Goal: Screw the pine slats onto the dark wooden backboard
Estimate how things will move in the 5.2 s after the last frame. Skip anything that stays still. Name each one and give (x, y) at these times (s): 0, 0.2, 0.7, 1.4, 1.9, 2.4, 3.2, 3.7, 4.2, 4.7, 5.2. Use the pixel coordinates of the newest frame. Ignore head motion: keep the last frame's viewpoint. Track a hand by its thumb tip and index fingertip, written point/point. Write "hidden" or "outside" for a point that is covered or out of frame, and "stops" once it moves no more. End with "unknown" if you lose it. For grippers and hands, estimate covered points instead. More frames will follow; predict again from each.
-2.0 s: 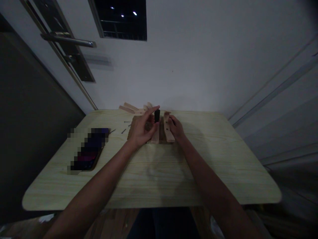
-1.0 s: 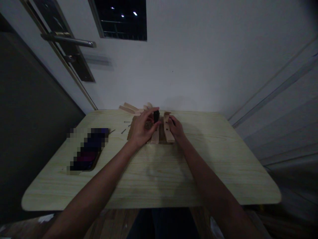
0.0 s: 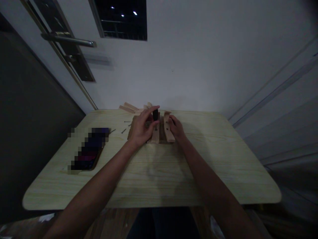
left hand: (159, 122)/(158, 107) (158, 123)/(158, 106) (161, 123)/(158, 108) (160, 124)/(157, 105) (161, 122)/(158, 106) (160, 122)/(158, 105) (161, 122)/(157, 107) (159, 123)/(155, 107) (161, 122)/(159, 120) unknown

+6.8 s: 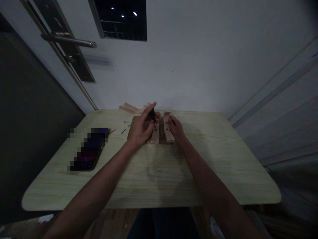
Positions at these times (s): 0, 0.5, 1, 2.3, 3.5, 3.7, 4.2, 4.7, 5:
right hand: (168, 118)/(164, 119) (168, 118)/(164, 119) (168, 118)/(164, 119) (168, 118)/(165, 119) (181, 113)/(176, 111) (167, 114)/(165, 110) (155, 115)/(150, 107) (152, 114)/(151, 109) (155, 111)/(150, 108)

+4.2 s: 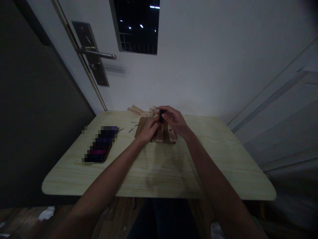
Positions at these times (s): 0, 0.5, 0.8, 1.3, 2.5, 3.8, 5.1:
left hand: (161, 123)/(165, 122) (153, 122)/(158, 118) (147, 128)/(152, 125) (144, 130)/(149, 127) stops
right hand: (162, 114)/(158, 108) (159, 114)/(158, 110) (162, 112)/(157, 109) (160, 113)/(158, 110) (162, 113)/(160, 109) (152, 111)/(155, 113) (159, 113)/(162, 111)

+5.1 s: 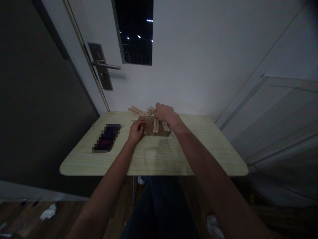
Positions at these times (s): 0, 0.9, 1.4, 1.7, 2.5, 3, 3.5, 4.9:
left hand: (142, 125)/(146, 123) (143, 125)/(146, 123) (143, 125)/(146, 123) (143, 125)/(146, 123) (143, 125)/(146, 124) (147, 131)/(152, 128) stops

